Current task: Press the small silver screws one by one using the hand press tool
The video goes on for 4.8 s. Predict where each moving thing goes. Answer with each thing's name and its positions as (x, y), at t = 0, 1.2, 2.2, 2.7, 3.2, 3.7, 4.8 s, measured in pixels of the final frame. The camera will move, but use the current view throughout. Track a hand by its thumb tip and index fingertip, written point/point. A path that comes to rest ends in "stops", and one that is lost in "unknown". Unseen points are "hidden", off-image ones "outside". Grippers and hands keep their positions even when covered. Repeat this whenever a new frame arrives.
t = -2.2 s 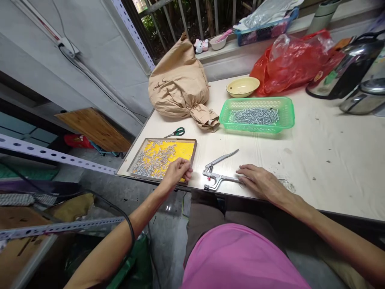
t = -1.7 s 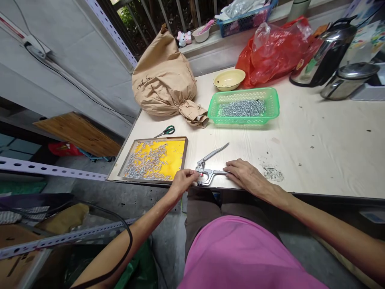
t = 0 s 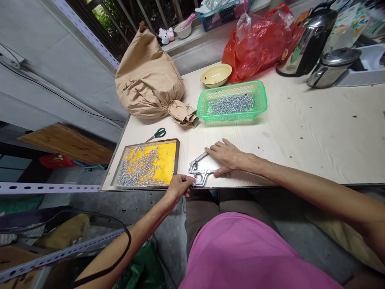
silver hand press pliers: (203, 172) (208, 167) (206, 165) (200, 173) (196, 170) (197, 176) (201, 174)
left hand: (197, 178)/(194, 183) (210, 174)/(211, 156) (212, 169)/(210, 166) (231, 191)/(229, 176) (231, 198)/(228, 181) (164, 170)/(169, 164) (192, 177)/(191, 179)
right hand: (216, 176)/(206, 151) (215, 173)/(211, 161) (218, 168)/(219, 165) (216, 149)/(218, 150) (190, 184)/(193, 184) (196, 107)/(193, 100) (216, 177)/(212, 176)

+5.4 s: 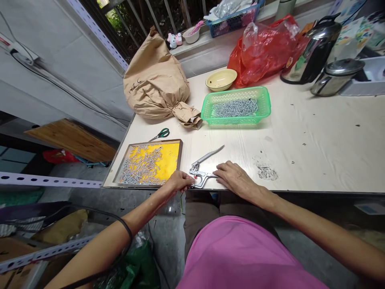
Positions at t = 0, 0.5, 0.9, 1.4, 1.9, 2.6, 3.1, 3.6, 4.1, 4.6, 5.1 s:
silver hand press pliers: (203, 174) (204, 174) (204, 174) (210, 172) (210, 169) (203, 173) (199, 171) (194, 176) stops
small silver screw: (195, 180) (195, 180) (194, 179) hidden hidden (195, 181) (188, 167) (179, 147) hidden hidden hidden
small silver screw: hidden hidden hidden hidden hidden hidden hidden hidden hidden (157, 168) (148, 171)
left hand: (197, 180)/(191, 185) (197, 180)/(191, 185) (195, 179)/(190, 185) (215, 178)/(219, 162) (218, 169)/(215, 165) (225, 187)/(228, 175) (231, 194)/(229, 179) (204, 183)/(206, 175) (159, 169)/(158, 172) (157, 171)/(158, 170) (153, 172)/(152, 171)
right hand: (218, 178)/(215, 176) (215, 180)/(210, 154) (216, 177)/(216, 164) (220, 180)/(218, 162) (221, 167)/(222, 165) (221, 156)/(222, 156) (194, 180)/(197, 181) (185, 148)/(185, 150) (208, 132)/(205, 123) (154, 164)/(155, 164) (148, 169)/(151, 171)

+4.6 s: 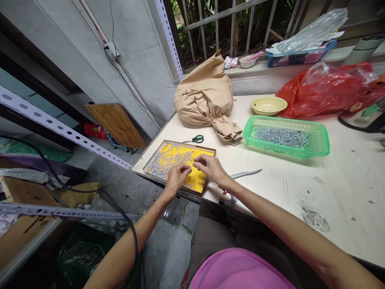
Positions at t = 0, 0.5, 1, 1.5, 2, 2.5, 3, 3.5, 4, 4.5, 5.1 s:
silver hand press pliers: (232, 190) (232, 190) (232, 190) (240, 188) (245, 189) (248, 189) (244, 189) (248, 188) (252, 187) (251, 186) (240, 190)
small silver screw: (191, 167) (186, 168) (190, 171) (230, 189) (236, 193) (237, 194) (237, 195) hidden hidden hidden (231, 195)
left hand: (190, 170)/(191, 170) (191, 170)/(188, 169) (194, 171)/(192, 170) (234, 191)/(229, 193) (242, 195)/(232, 198) (245, 199)/(233, 199) (245, 198)/(234, 199) (249, 196)/(248, 187) (255, 192)/(256, 183) (254, 191)/(252, 186) (274, 223)/(276, 209)
right hand: (195, 163)/(194, 163) (187, 165)/(188, 168) (201, 167)/(199, 163) (252, 194)/(251, 195) (257, 191)/(256, 193) (257, 198)/(256, 174) (257, 196)/(257, 174) (261, 195)/(264, 184) (262, 194)/(263, 187) (262, 191)/(262, 190) (260, 172)/(260, 172)

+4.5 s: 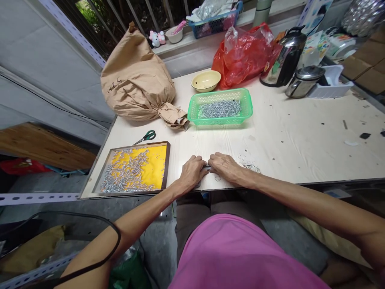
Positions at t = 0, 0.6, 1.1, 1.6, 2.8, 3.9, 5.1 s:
silver hand press pliers: (203, 169) (195, 176) (188, 176) (194, 178) (187, 184) (187, 184) (198, 174)
small silver screw: hidden hidden hidden hidden hidden (139, 186) (190, 180)
left hand: (207, 171)/(205, 168) (222, 194)/(222, 181) (222, 198)/(220, 184) (218, 198)/(218, 182) (136, 183)/(137, 185) (133, 186)/(139, 185) (192, 180)/(189, 185)
right hand: (212, 169)/(212, 168) (209, 153)/(209, 152) (181, 187)/(183, 189) (203, 110)/(203, 99) (205, 170)/(203, 168) (137, 187)/(147, 190) (212, 172)/(214, 173)

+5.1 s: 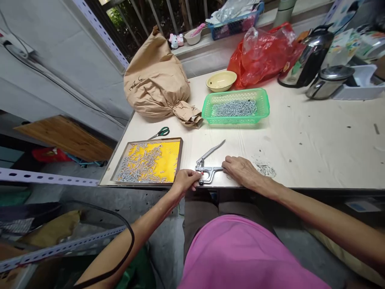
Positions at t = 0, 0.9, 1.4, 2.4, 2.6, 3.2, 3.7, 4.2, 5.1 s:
small silver screw: hidden hidden hidden hidden hidden hidden hidden (190, 167) (208, 171)
left hand: (204, 174)/(201, 180) (208, 177)/(203, 182) (216, 172)/(214, 161) (221, 166)/(220, 157) (227, 178)/(230, 170) (185, 181)/(189, 178) (173, 163)/(175, 166) (193, 165)/(190, 171) (211, 172)/(207, 177)
right hand: (224, 169)/(226, 170) (221, 172)/(214, 152) (221, 170)/(218, 159) (221, 166)/(223, 158) (225, 149)/(226, 151) (199, 183)/(199, 182) (213, 107)/(207, 102) (221, 168)/(219, 170) (227, 163)/(226, 165)

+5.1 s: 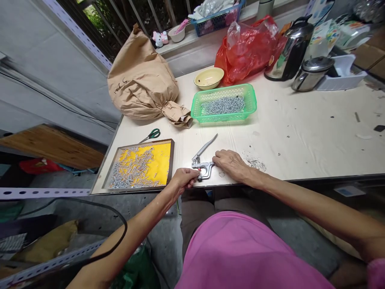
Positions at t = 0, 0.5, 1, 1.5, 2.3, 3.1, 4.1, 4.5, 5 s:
silver hand press pliers: (206, 165) (206, 167) (206, 167) (206, 167) (212, 161) (205, 169) (199, 176) (202, 173) (205, 169)
small silver screw: hidden hidden hidden hidden hidden hidden hidden (173, 176) (197, 177)
left hand: (203, 172)/(199, 177) (205, 175)/(199, 180) (203, 178)/(199, 181) (202, 175)/(197, 181) (216, 165)/(213, 163) (233, 182)/(234, 172) (154, 179)/(155, 181) (172, 175)/(173, 176) (200, 177)/(195, 182)
right hand: (218, 162)/(217, 164) (218, 163)/(216, 165) (218, 170)/(206, 147) (217, 167)/(216, 156) (219, 163)/(221, 161) (215, 147)/(215, 147) (197, 120)/(196, 115) (212, 174)/(213, 174) (213, 169)/(217, 172)

